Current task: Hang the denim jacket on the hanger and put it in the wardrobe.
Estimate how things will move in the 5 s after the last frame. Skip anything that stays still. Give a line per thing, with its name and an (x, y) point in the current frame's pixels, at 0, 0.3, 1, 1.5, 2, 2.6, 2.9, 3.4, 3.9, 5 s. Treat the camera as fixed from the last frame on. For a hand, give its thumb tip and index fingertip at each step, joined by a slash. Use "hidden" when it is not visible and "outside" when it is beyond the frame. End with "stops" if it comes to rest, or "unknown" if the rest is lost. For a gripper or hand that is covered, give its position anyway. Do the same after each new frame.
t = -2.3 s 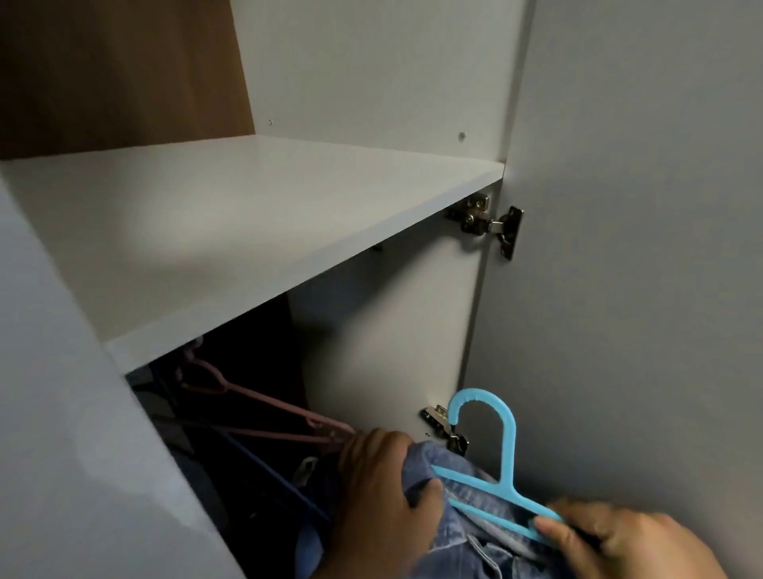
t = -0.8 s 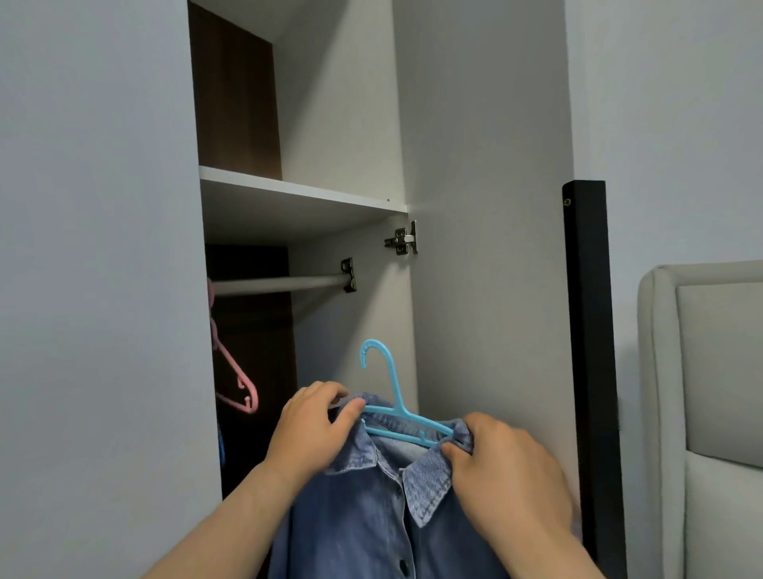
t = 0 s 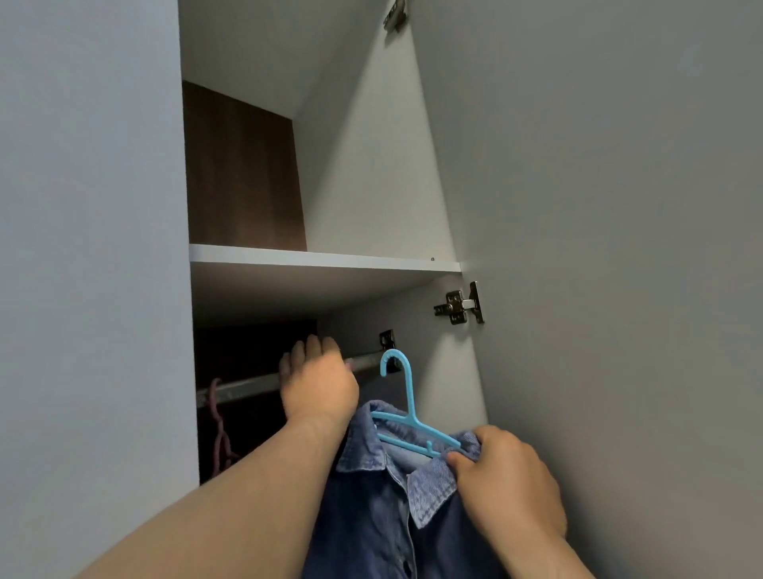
blue denim jacket: (393, 525) (389, 509) (388, 487) (394, 493) (390, 501) (390, 507) (409, 567) stops
light blue plastic hanger: (411, 419) (404, 398) (390, 380) (393, 390) stops
left hand: (345, 357)/(327, 347) (325, 365)/(320, 360) (314, 367)/(320, 364) (315, 367)/(319, 367) (316, 366)/(319, 365) (336, 394)/(319, 359) (365, 408)/(339, 383) outside/(345, 504) outside/(386, 562) outside
right hand: (447, 445)/(458, 438) (436, 419)/(445, 417) (417, 390)/(424, 386) (418, 398)/(423, 392) (416, 402)/(425, 397) (417, 421)/(415, 405) (409, 436)/(406, 428) (450, 564)/(448, 485) outside/(482, 556) outside

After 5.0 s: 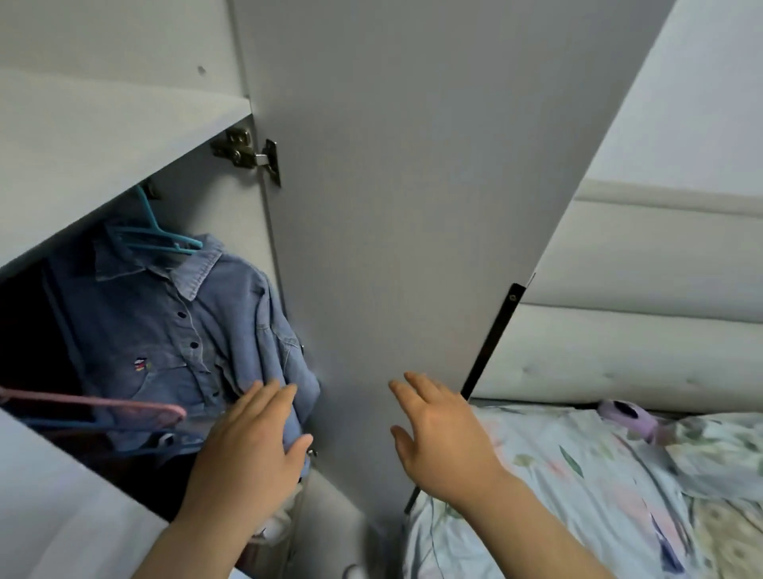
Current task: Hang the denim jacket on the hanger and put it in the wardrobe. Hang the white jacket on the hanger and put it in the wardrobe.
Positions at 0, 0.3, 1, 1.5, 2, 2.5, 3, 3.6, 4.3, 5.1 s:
left hand: (297, 466)/(283, 406) (369, 476)/(355, 413) (676, 521)/(676, 455) outside unknown
right hand: (394, 426)/(392, 376) (446, 446)/(447, 402) outside/(761, 559) outside unknown

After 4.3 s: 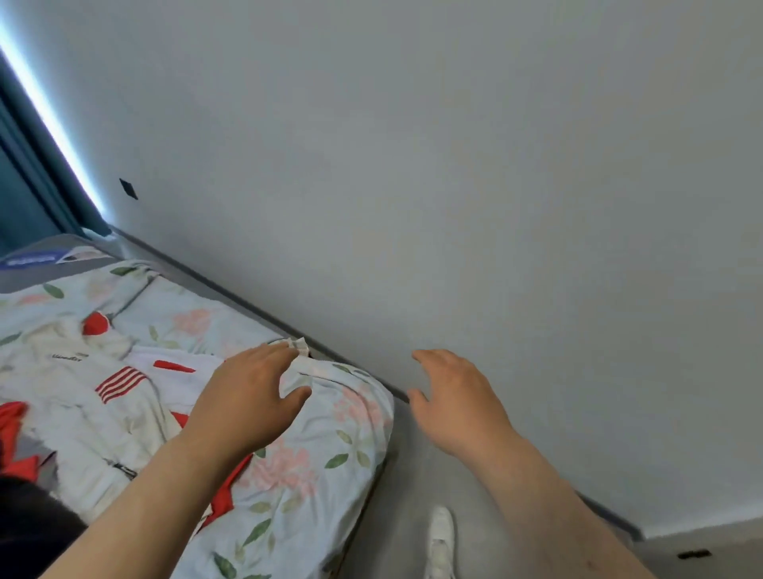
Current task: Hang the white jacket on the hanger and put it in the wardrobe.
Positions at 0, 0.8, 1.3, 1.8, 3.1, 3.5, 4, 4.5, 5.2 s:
white jacket with red sleeve stripes: (89, 412) (89, 412) (89, 412) (89, 412) (89, 412) (89, 412) (81, 386) (91, 366) (112, 364)
left hand: (309, 386)/(300, 349) (254, 357)/(214, 349) (166, 366)/(115, 361) (197, 283)/(149, 281) (161, 308)/(137, 310) (130, 330)/(116, 327) (98, 374)/(80, 385) (110, 356)/(64, 366) (140, 349)/(142, 356)
right hand: (413, 388)/(415, 351) (323, 292)/(305, 275) (236, 288)/(218, 271) (237, 244)/(213, 232) (195, 258)/(178, 256) (154, 317)/(140, 318) (83, 352)/(81, 336) (123, 325)/(118, 329) (129, 327)/(122, 325)

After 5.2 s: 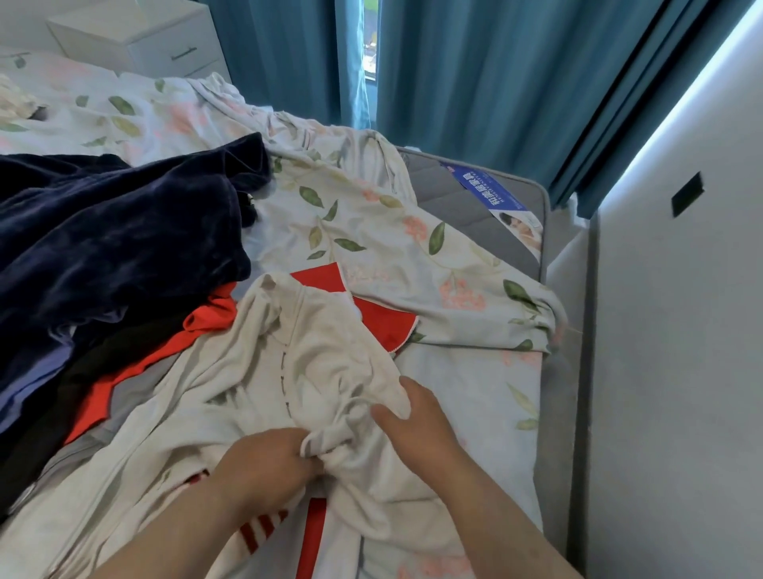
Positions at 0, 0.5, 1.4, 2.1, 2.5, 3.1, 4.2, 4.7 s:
white jacket with red sleeve stripes: (292, 418) (279, 429) (287, 421) outside hidden hidden hidden hidden
left hand: (328, 457)/(318, 466) (289, 421)/(281, 425) (244, 374)/(239, 375) unknown
right hand: (371, 406)/(384, 378) (363, 418)/(378, 392) (353, 422)/(347, 410) unknown

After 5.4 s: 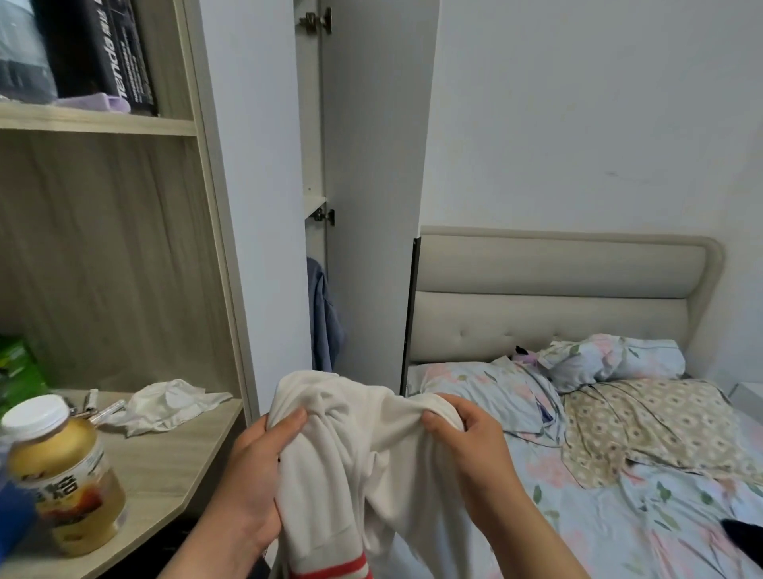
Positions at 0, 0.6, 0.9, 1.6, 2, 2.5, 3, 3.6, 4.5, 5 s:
white jacket with red sleeve stripes: (358, 466) (352, 372) (350, 340) (349, 293) (342, 293) (333, 312) (338, 329) (338, 331) (346, 320) (377, 340)
pink plastic hanger: hidden hidden hidden hidden hidden (282, 290) (282, 290) (263, 285) (308, 260) (358, 290)
left hand: (308, 414)/(317, 410) (327, 333)/(330, 336) (327, 306)/(327, 305) (334, 287)/(334, 288) (329, 284)/(328, 283) (320, 297)/(315, 297) (318, 312)/(314, 310) (323, 313)/(319, 312) (341, 318)/(339, 312) (375, 338)/(376, 329)
right hand: (423, 414)/(423, 400) (386, 335)/(387, 325) (376, 305)/(375, 299) (365, 275)/(362, 265) (353, 280)/(350, 275) (335, 297)/(331, 294) (296, 287)/(294, 291) (290, 303)/(293, 307) (347, 287)/(346, 287) (395, 324)/(390, 325)

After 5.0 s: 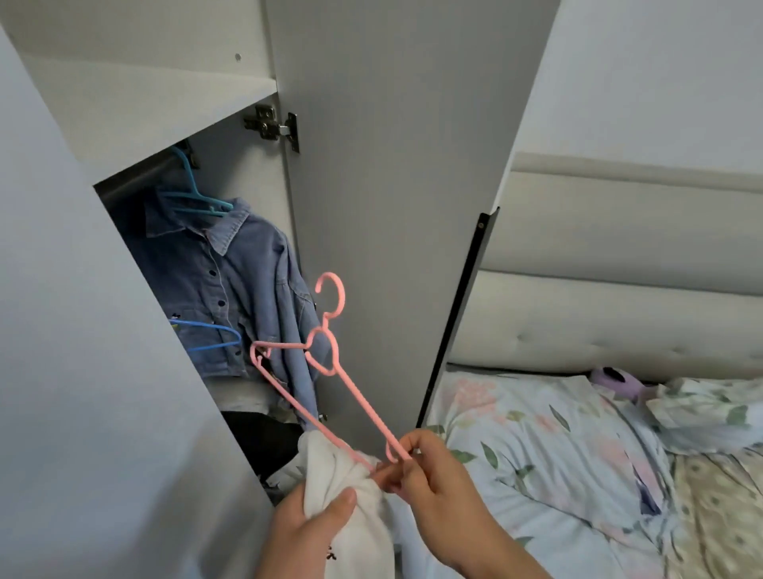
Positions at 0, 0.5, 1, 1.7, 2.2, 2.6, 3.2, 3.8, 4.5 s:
white jacket with red sleeve stripes: (355, 513) outside outside outside outside outside outside outside outside
pink plastic hanger: (320, 364) outside outside outside outside hidden hidden hidden hidden
left hand: (352, 498)/(358, 473) outside outside outside outside outside outside outside outside
right hand: (407, 461)/(395, 464) outside outside outside outside outside unknown

